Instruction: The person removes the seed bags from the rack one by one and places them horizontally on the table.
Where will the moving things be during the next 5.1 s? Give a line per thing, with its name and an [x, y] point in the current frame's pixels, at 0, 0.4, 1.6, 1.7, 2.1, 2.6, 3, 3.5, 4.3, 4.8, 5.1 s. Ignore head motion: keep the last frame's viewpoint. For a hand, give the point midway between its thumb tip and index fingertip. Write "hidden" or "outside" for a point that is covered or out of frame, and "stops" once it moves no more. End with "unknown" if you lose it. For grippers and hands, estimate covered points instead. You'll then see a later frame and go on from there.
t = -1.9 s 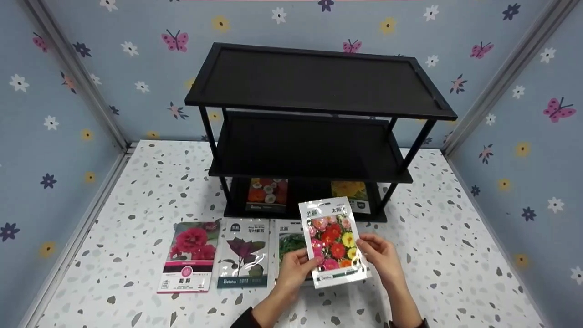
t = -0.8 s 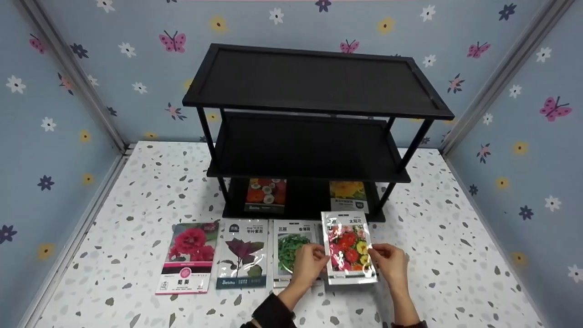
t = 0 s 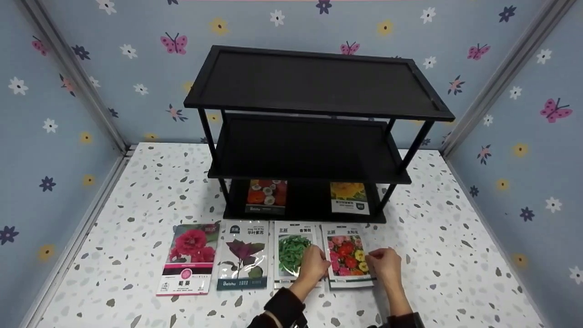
seed packet with orange and white poppies: [268, 192] [268, 192] [268, 192] [268, 192] [268, 192] [267, 192] [268, 193] [274, 195] [304, 204] [331, 222] [348, 232]
left hand: [319, 257] [321, 258] [266, 209] [261, 206] [246, 198] [248, 196] [246, 195] [251, 202] [280, 217] [309, 238] [326, 250]
right hand: [362, 252] [363, 252] [310, 209] [305, 206] [287, 197] [282, 196] [281, 197] [289, 198] [321, 208] [349, 227] [366, 236]

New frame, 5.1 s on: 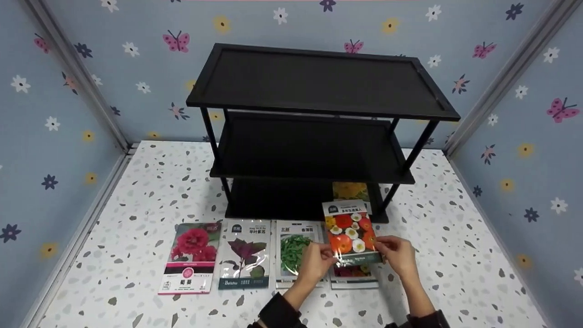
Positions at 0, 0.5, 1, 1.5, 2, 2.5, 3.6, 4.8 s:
seed packet with orange and white poppies: [351, 232] [376, 244] [388, 250] [395, 253] [396, 253] [396, 251] [399, 242] [399, 242]
left hand: [328, 250] [352, 256] [367, 263] [373, 268] [376, 271] [377, 267] [333, 198] [328, 194]
right hand: [369, 237] [394, 250] [406, 258] [412, 263] [415, 264] [415, 258] [365, 201] [354, 193]

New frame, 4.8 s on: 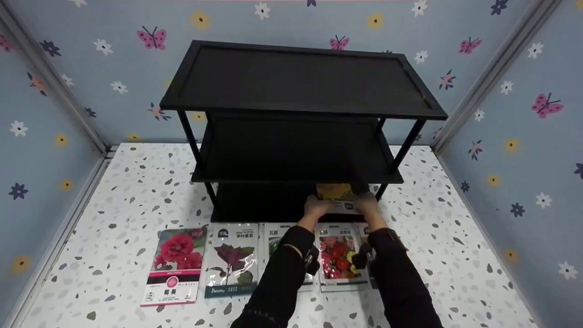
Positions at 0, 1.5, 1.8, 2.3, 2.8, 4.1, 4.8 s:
seed packet with yellow sunflower: [335, 193] [319, 206] [317, 218] [316, 224] [315, 220] [312, 246] [308, 221]
left hand: [317, 194] [294, 216] [291, 230] [291, 232] [303, 234] [288, 252] [300, 238]
right hand: [343, 193] [333, 212] [331, 225] [330, 234] [326, 234] [345, 236] [337, 234]

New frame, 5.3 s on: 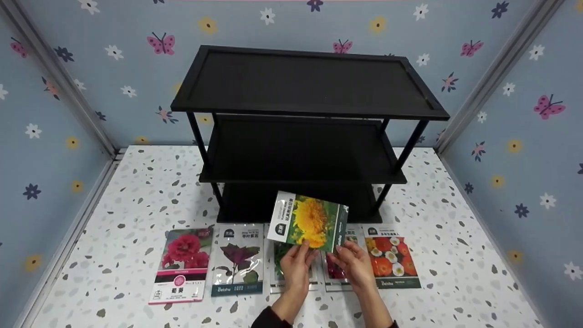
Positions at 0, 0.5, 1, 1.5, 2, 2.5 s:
seed packet with yellow sunflower: [309, 221] [315, 237] [324, 256] [327, 257] [354, 257] [405, 255]
left hand: [302, 237] [300, 244] [300, 255] [302, 253] [278, 237] [253, 235]
right hand: [331, 240] [343, 237] [340, 243] [341, 247] [370, 248] [417, 248]

